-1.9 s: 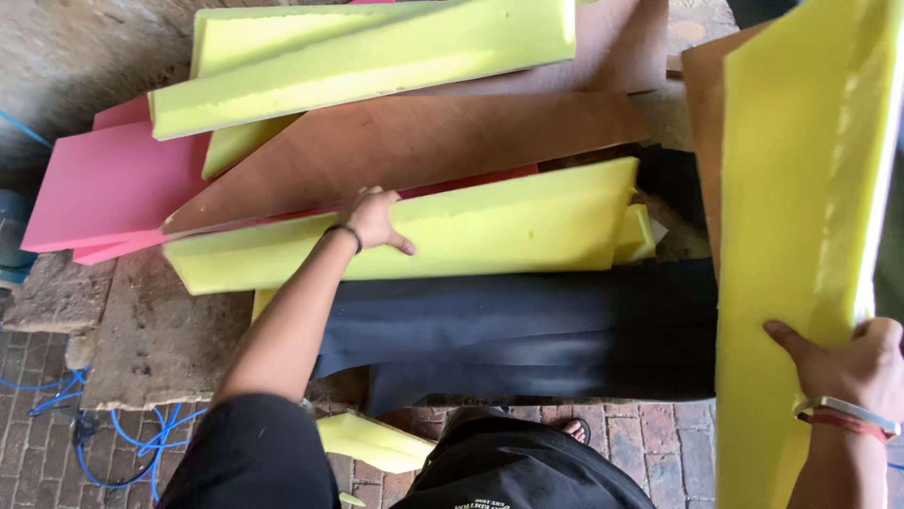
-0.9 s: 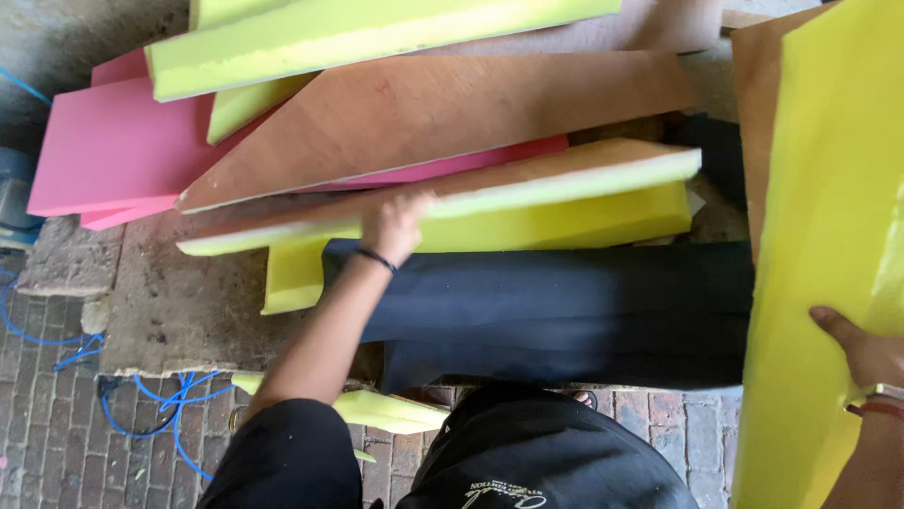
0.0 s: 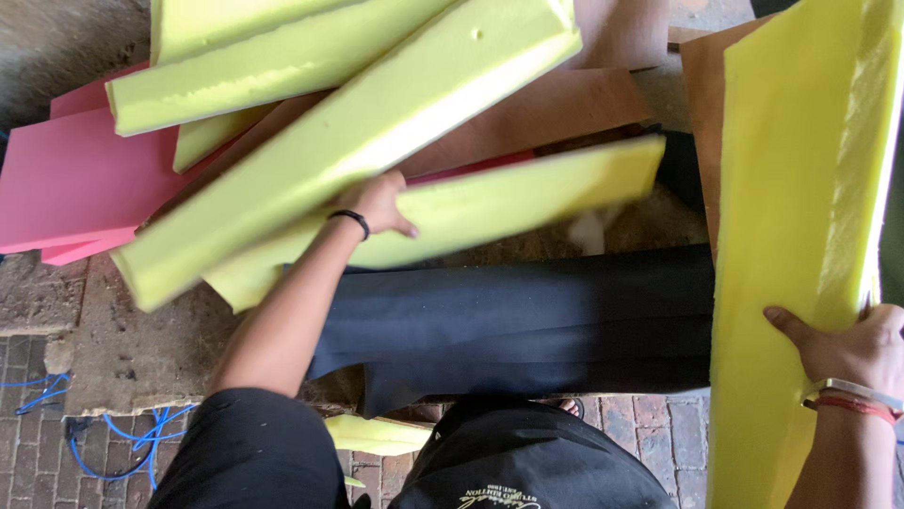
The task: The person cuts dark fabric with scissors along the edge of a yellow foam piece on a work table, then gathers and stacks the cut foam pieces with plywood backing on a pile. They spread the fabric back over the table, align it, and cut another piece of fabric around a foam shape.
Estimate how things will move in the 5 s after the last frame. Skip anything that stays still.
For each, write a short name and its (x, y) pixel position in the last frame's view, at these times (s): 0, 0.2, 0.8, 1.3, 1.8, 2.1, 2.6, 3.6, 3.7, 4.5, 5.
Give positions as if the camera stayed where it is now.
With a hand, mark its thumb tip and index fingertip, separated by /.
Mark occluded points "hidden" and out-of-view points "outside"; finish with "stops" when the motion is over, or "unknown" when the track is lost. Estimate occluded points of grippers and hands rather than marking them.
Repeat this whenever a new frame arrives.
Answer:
tapered yellow foam piece with plywood backing: (360, 139) (376, 124) stops
narrow yellow foam piece with plywood backing: (459, 215) (418, 140) (441, 216) (446, 234) (528, 210) stops
angled plywood panel padded with yellow foam: (798, 247) (789, 235) (770, 256) (804, 294) outside outside outside outside outside outside outside
angled plywood panel padded with yellow foam: (703, 141) (697, 136) (722, 131) (724, 156) (820, 208) outside outside outside outside outside outside
left hand: (414, 237)/(397, 190) (377, 172)/(381, 148) (473, 277)/(472, 263) (468, 263)/(465, 262) (810, 506)/(847, 460) outside outside outside outside outside outside
right hand: (773, 316)/(845, 325) (777, 298)/(807, 297) (788, 294)/(784, 299) (791, 328)/(826, 324) outside outside outside outside outside outside outside

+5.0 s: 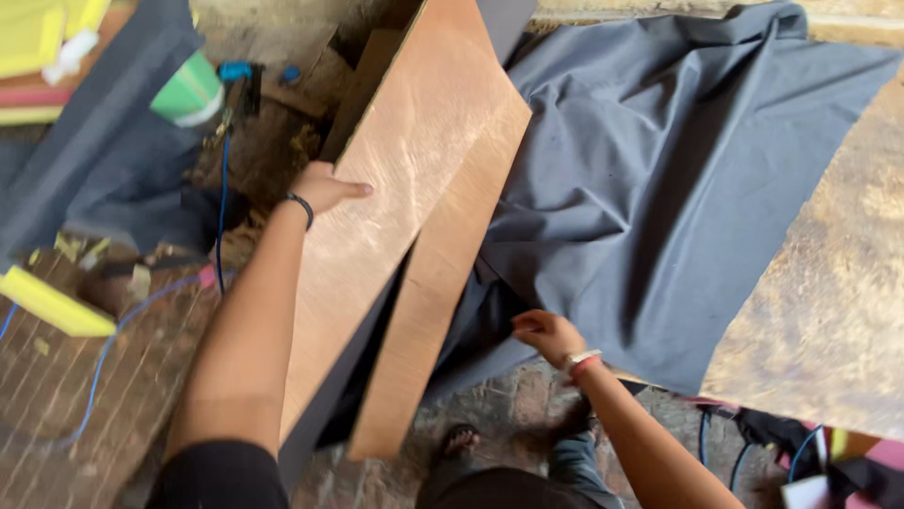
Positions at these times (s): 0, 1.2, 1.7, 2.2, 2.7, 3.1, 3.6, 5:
angled plywood panel padded with yellow foam: (381, 205) (463, 167) stops
large dark gray fabric sheet: (664, 198) (675, 191) (706, 167) (722, 173) (718, 149) (710, 133) (757, 135) (774, 193)
left hand: (377, 187)/(344, 175) (684, 380)/(691, 331) (746, 337)/(732, 307) (725, 325)/(696, 294) (738, 250)/(701, 235) (699, 250)/(694, 232) (834, 296)/(832, 281) outside/(899, 346)
right hand: (513, 333)/(512, 318) (686, 327)/(684, 331) outside outside outside outside unknown

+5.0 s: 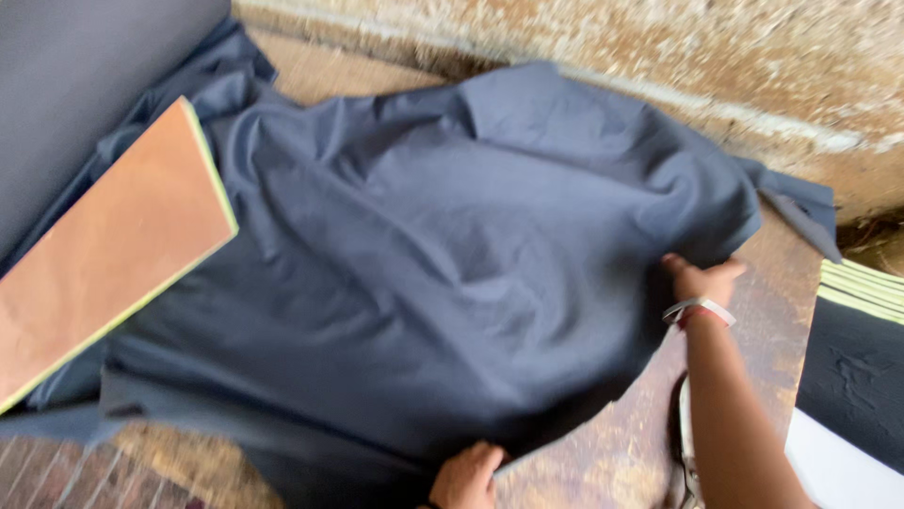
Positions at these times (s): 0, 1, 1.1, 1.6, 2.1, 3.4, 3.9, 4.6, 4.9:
large dark gray fabric sheet: (438, 269) (425, 287) (430, 300) (399, 378) (450, 372) (378, 354) (451, 305) (508, 252) (505, 237)
left hand: (493, 478)/(503, 456) (122, 359)/(154, 373) (114, 346)/(147, 360) (53, 353)/(47, 342) (132, 401)/(100, 390) (155, 459)/(189, 419) (376, 297)/(368, 270) (429, 179)/(422, 107) (404, 158)/(395, 139)
right hand: (667, 256)/(726, 256) (484, 466)/(478, 457) (523, 481)/(519, 472) outside outside outside (613, 422)/(657, 425) (800, 188)/(766, 201) (791, 184)/(809, 167)

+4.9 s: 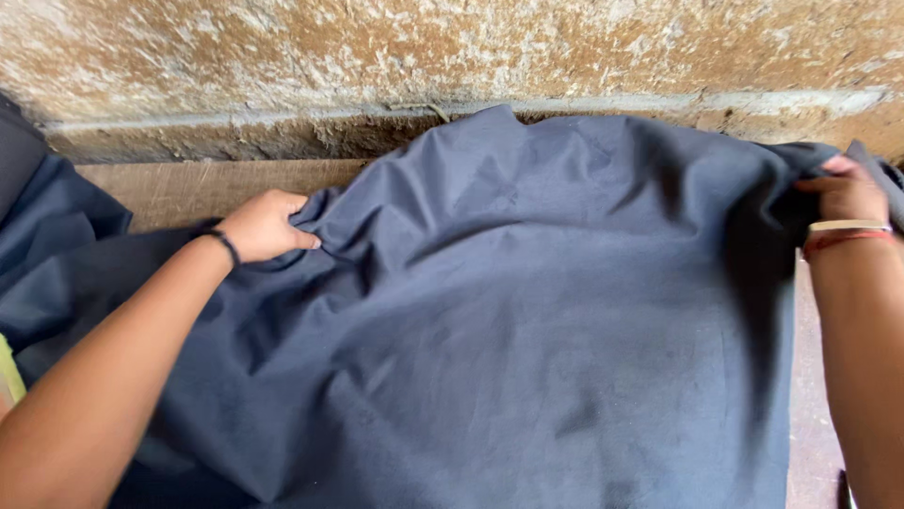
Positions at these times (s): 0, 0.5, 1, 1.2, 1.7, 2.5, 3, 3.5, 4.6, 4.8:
large dark gray fabric sheet: (487, 325) (522, 346) (510, 271) (499, 301) (531, 312) (540, 294) (619, 275) (577, 269) (571, 354) (583, 432)
small dark gray fabric scrap: (879, 170) hidden hidden hidden hidden hidden outside hidden hidden hidden
left hand: (328, 269)/(309, 247) (363, 333)/(366, 298) unknown
right hand: (790, 161)/(802, 137) (763, 152)/(762, 146) (805, 119)/(811, 107) (807, 140)/(818, 126) (860, 155)/(889, 139) (901, 168)/(896, 160) outside (835, 153)/(845, 167) (736, 335)/(797, 304) (740, 421)/(788, 417)

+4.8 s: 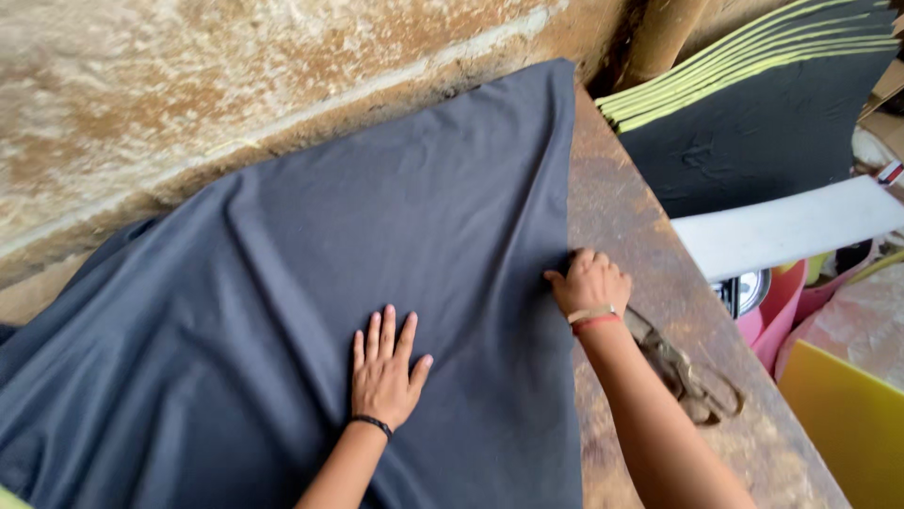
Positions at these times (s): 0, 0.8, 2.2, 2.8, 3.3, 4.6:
angled plywood panel padded with yellow foam: hidden outside outside outside (321, 460) (490, 441)
large dark gray fabric sheet: (332, 304) outside outside stops
left hand: (430, 354)/(412, 311) outside outside outside outside/(304, 493) outside
right hand: (546, 273)/(577, 255) outside outside outside outside outside

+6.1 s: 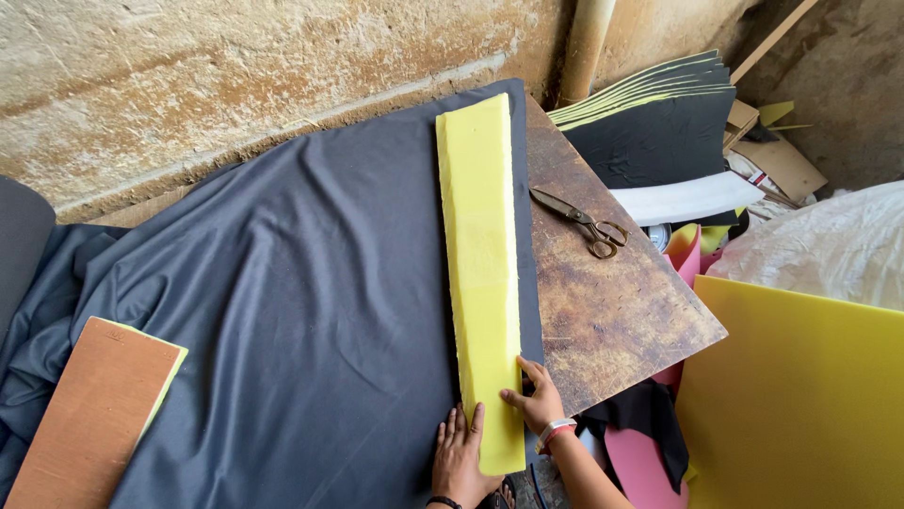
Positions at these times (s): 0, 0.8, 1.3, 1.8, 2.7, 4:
angled plywood panel padded with yellow foam: (482, 276) (482, 266) (483, 274) (500, 324) stops
large dark gray fabric sheet: (304, 318) (304, 318) (304, 318) (327, 371) (323, 414) (307, 364)
large metal tailor's scissors: (582, 222) (582, 222) (578, 223) (596, 268) outside (443, 429)
left hand: (505, 464)/(476, 397) (509, 472)/(481, 398) (480, 473)/(460, 420) outside outside outside
right hand: (501, 391)/(519, 355) (520, 381)/(523, 363) (595, 260)/(599, 230) (593, 302)/(605, 306) outside (429, 463)/(443, 484)

